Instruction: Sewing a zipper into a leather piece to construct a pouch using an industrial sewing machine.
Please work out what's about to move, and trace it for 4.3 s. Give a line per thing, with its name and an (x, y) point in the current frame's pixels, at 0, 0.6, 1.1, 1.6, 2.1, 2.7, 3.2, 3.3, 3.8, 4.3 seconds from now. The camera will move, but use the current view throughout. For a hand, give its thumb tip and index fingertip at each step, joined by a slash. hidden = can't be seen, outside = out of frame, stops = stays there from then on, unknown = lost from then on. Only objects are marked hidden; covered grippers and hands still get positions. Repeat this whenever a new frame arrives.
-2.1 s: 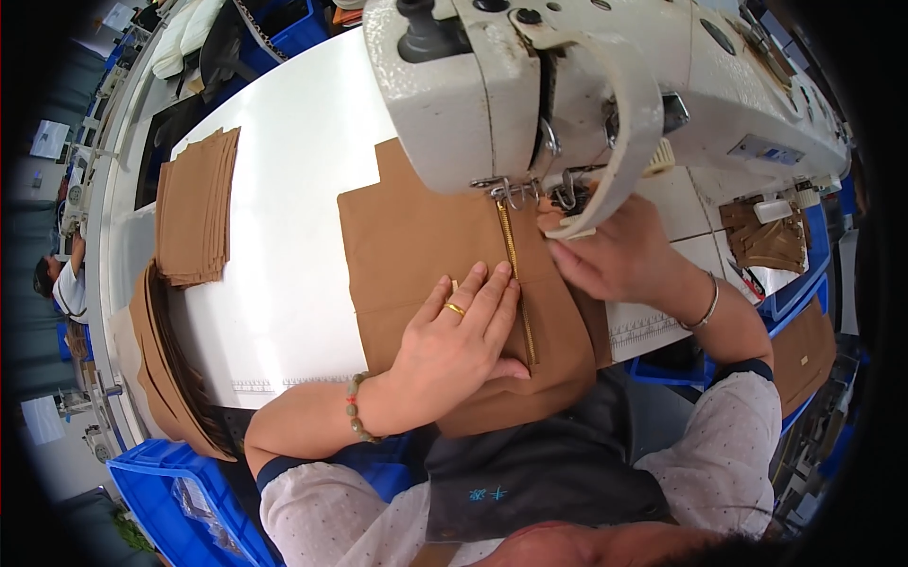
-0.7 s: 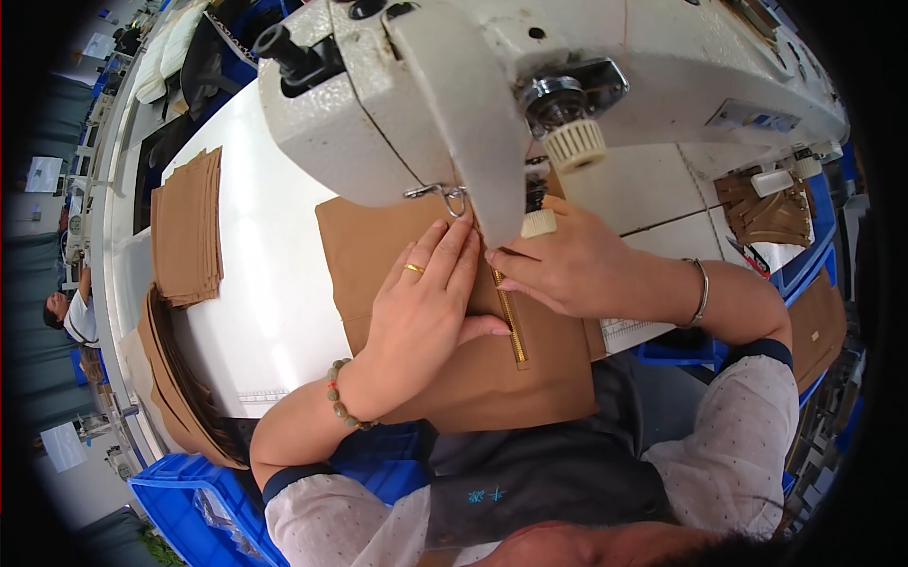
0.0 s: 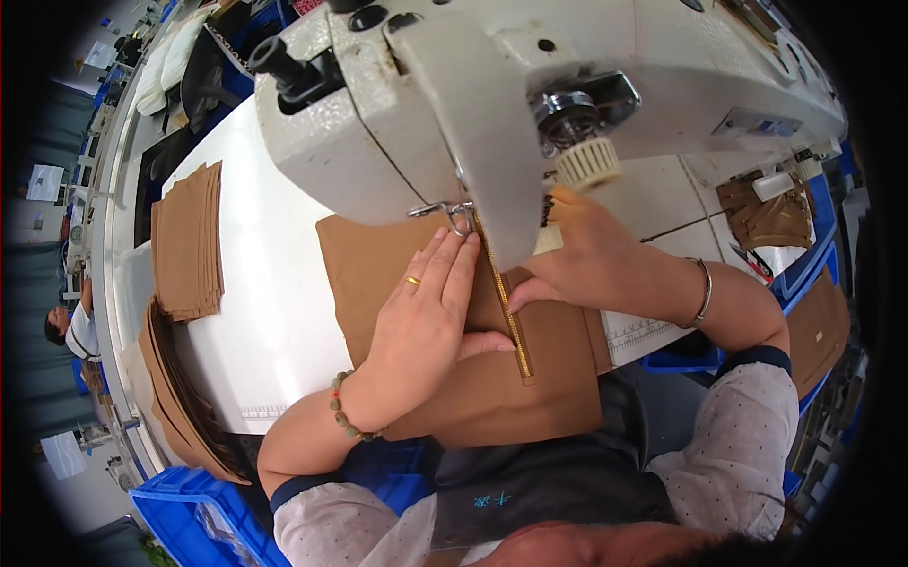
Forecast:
brown leather piece with gold zipper: (480, 305) (482, 305) (482, 307) (480, 305) (481, 299) (477, 294) (475, 286) (475, 287) (472, 285) (481, 280)
left hand: (500, 345)/(469, 247) (499, 345)/(470, 245) (500, 346)/(474, 249) (501, 344)/(473, 250) (503, 337)/(471, 237) (502, 330)/(468, 226) (498, 322)/(463, 221) (497, 320)/(463, 219) (499, 317)/(463, 220) (491, 317)/(476, 250)
right hand: (520, 307)/(512, 250) (511, 308)/(518, 254) (516, 308)/(515, 246) (514, 307)/(512, 245) (512, 300)/(509, 237) (507, 291)/(495, 225) (506, 282)/(497, 221) (505, 282)/(494, 220) (503, 279)/(521, 225) (502, 274)/(531, 227)

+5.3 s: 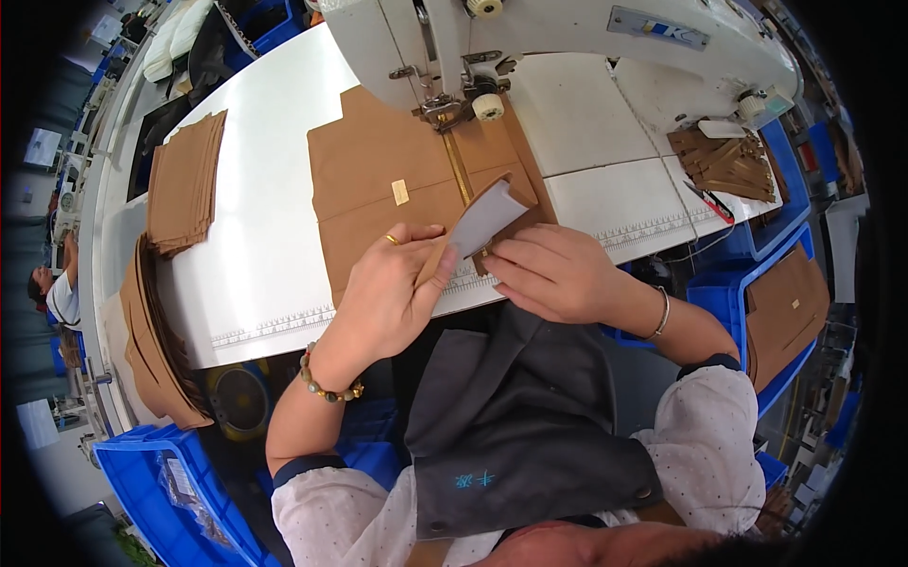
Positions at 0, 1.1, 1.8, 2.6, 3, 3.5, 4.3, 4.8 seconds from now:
left hand: (449, 257)/(456, 244) (454, 318)/(482, 264) (499, 343)/(480, 272) (482, 359)/(467, 282) (477, 285)/(454, 197) (476, 297)/(445, 203) (479, 287)/(451, 192) (465, 263)/(440, 167)
right hand: (509, 284)/(504, 264) (513, 312)/(493, 293) (566, 252)/(563, 234) (498, 287)/(489, 256) (498, 285)/(485, 254) (487, 255)/(467, 186) (488, 255)/(467, 185) (486, 234)/(471, 172)

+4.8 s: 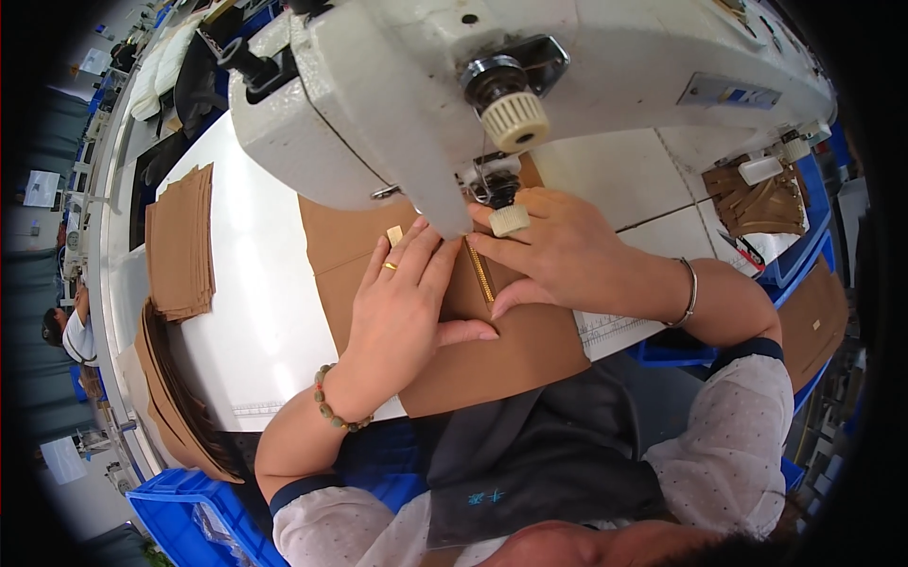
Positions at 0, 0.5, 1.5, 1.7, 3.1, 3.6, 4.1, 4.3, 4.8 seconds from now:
brown leather piece with gold zipper: (451, 262) (454, 247) (441, 221) (430, 207) (395, 211) (395, 218) (398, 211) stops
left hand: (483, 336)/(450, 235) (483, 339)/(443, 236) (477, 306)/(451, 231) (471, 286)/(445, 219) (466, 270)/(449, 216) (468, 274)/(450, 220) (469, 277)/(446, 219) (476, 286)/(444, 219) (445, 263)/(448, 219)
right hand: (504, 307)/(486, 242) (506, 319)/(491, 252) (502, 296)/(483, 249) (498, 284)/(477, 239) (496, 263)/(495, 235) (494, 263)/(488, 233) (511, 208)/(498, 206) (487, 241)/(486, 211) (502, 350)/(504, 331)

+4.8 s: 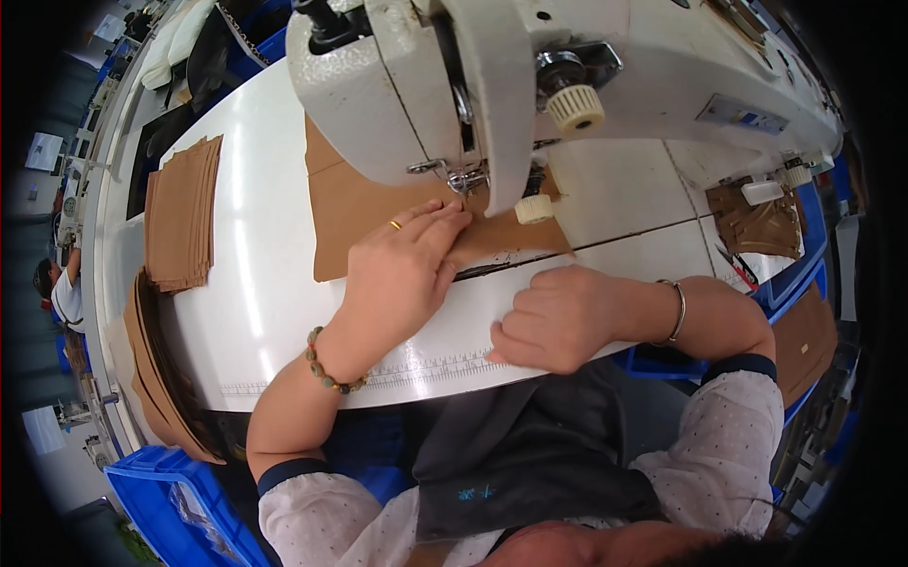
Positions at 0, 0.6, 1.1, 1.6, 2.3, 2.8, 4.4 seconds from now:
brown leather piece with gold zipper: (411, 196) (415, 195) (414, 200) (386, 209) (391, 199) (392, 199) (555, 188)
left hand: (452, 252)/(459, 210) (496, 289)/(464, 217) (476, 273)/(466, 218) (470, 261)/(457, 216) stops
right hand: (503, 343)/(506, 324) (499, 283)/(495, 256) (500, 265)/(492, 221) (495, 255)/(487, 206) stops

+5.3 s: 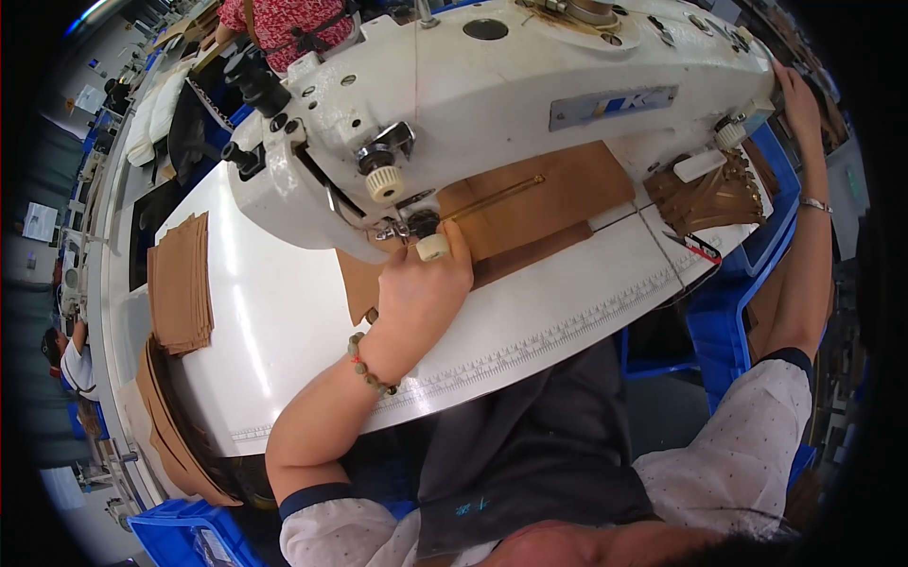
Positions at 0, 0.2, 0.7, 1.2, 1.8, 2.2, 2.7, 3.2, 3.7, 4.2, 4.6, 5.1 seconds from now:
brown leather piece with gold zipper: (490, 213) (503, 215) (508, 220) (503, 189) (442, 239) (443, 229) stops
left hand: (432, 258)/(442, 223) (435, 258)/(447, 224) (430, 289)/(445, 246) (407, 270)/(414, 261) (390, 349)/(385, 318) (380, 245)/(378, 216) (389, 242)/(382, 201) (295, 221)/(282, 195) (424, 293)/(414, 251) (429, 288)/(416, 245) (434, 284)/(418, 244) (435, 280)/(420, 243)
right hand: (779, 61)/(778, 56) (731, 191)/(718, 167) (550, 233)/(545, 201) (480, 270)/(477, 243) (456, 280)/(449, 257) (457, 270)/(448, 248) (468, 276)/(448, 254) (477, 351)/(441, 257) (507, 331)/(459, 233) (779, 86)/(755, 56) (789, 76)/(778, 69) (790, 60)/(781, 58)

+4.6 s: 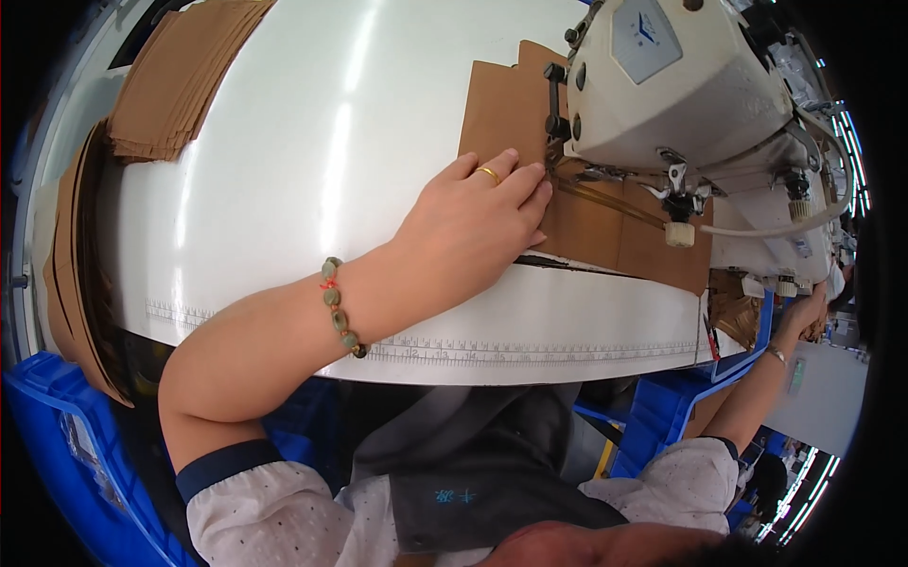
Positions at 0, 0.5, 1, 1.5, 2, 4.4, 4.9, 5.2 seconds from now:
brown leather piece with gold zipper: (582, 191) (583, 190) (583, 188) (587, 194) (616, 187) (610, 194) (608, 196) (601, 194)
left hand: (529, 237)/(541, 188) (532, 234)/(542, 188) (533, 234)/(542, 186) (516, 231)/(538, 183) (505, 232)/(517, 196) (511, 219)/(522, 186) (513, 216)/(515, 191) (506, 212)/(520, 184)
right hand: (821, 276)/(815, 264) (830, 269)/(823, 261) (815, 283)/(810, 268) (630, 253)/(640, 218) (545, 245)/(554, 204) (801, 279)/(795, 271) (813, 279)/(810, 269) unknown

